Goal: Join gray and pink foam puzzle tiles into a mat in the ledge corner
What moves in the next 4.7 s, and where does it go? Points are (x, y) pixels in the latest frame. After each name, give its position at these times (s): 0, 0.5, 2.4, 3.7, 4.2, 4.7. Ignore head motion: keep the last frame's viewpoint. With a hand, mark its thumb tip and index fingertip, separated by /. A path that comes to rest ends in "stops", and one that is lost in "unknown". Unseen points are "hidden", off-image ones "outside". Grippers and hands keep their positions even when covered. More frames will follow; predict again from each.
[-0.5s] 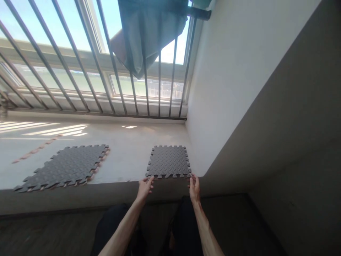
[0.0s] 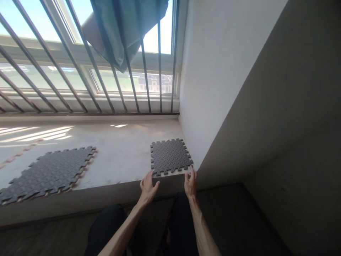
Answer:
gray foam puzzle tile: (52, 173) (52, 173) hidden (131, 160) stops
right hand: (187, 172)/(190, 166) (191, 172)/(192, 167) (162, 182)/(162, 179) (156, 175)/(158, 165) (157, 174)/(158, 167) (146, 180)/(149, 168)

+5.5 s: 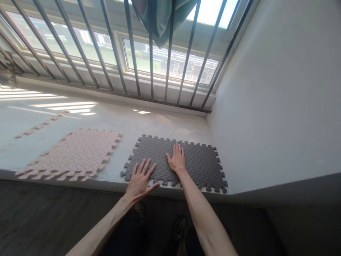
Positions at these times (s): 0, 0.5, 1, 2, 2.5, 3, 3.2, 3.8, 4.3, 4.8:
pink foam puzzle tile: (75, 152) (75, 152) (70, 156) (142, 164) (189, 144) (196, 133) stops
left hand: (158, 182)/(156, 164) (159, 183)/(156, 164) (101, 175)/(95, 169) (136, 183)/(130, 171) (169, 152)/(165, 148) (182, 140)/(178, 135) (186, 146)/(184, 137) (194, 152)/(191, 142) (191, 152)/(191, 142) (198, 152)/(196, 141)
right hand: (167, 153)/(175, 145) (167, 159)/(173, 149) (172, 210)/(169, 197) (164, 173)/(167, 163) (208, 154)/(207, 148) (209, 144)/(211, 138) (205, 151)/(206, 144) (201, 150)/(204, 142) (203, 146)/(205, 143) (198, 151)/(200, 143)

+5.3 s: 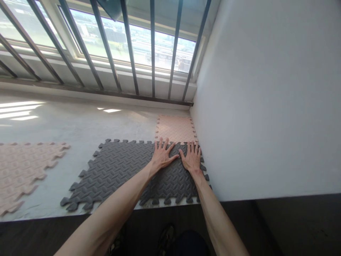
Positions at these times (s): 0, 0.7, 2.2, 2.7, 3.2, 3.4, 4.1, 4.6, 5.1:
pink foam puzzle tile: (20, 170) (20, 170) (50, 143) (135, 132) (137, 127) (137, 127) (133, 127) stops
left hand: (178, 155)/(174, 142) (173, 159)/(164, 145) outside (97, 146)/(95, 143) (115, 137)/(110, 132) (114, 140)/(108, 135) (126, 150)/(126, 138) (130, 153)/(129, 140) (131, 152)/(131, 141)
right hand: (180, 150)/(189, 142) (181, 153)/(189, 144) (130, 179)/(137, 163) (150, 145)/(158, 137) (153, 136)/(157, 131) (152, 141)/(155, 135) (142, 152)/(149, 141) (132, 153)/(141, 141) (131, 151)/(137, 141)

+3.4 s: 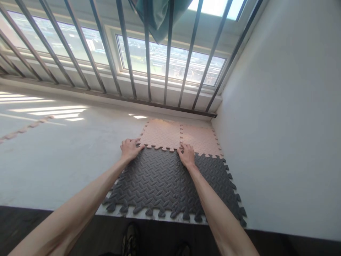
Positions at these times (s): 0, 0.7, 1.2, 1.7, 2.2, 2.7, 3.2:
left hand: (144, 145)/(138, 140) (155, 156)/(154, 144) (159, 159)/(157, 146) (159, 158)/(159, 147) (159, 157)/(153, 143) stops
right hand: (178, 149)/(180, 144) (170, 160)/(176, 150) (161, 159)/(168, 148) (160, 157)/(165, 148) (168, 149)/(178, 141) (170, 138)/(179, 132) (172, 130)/(180, 125)

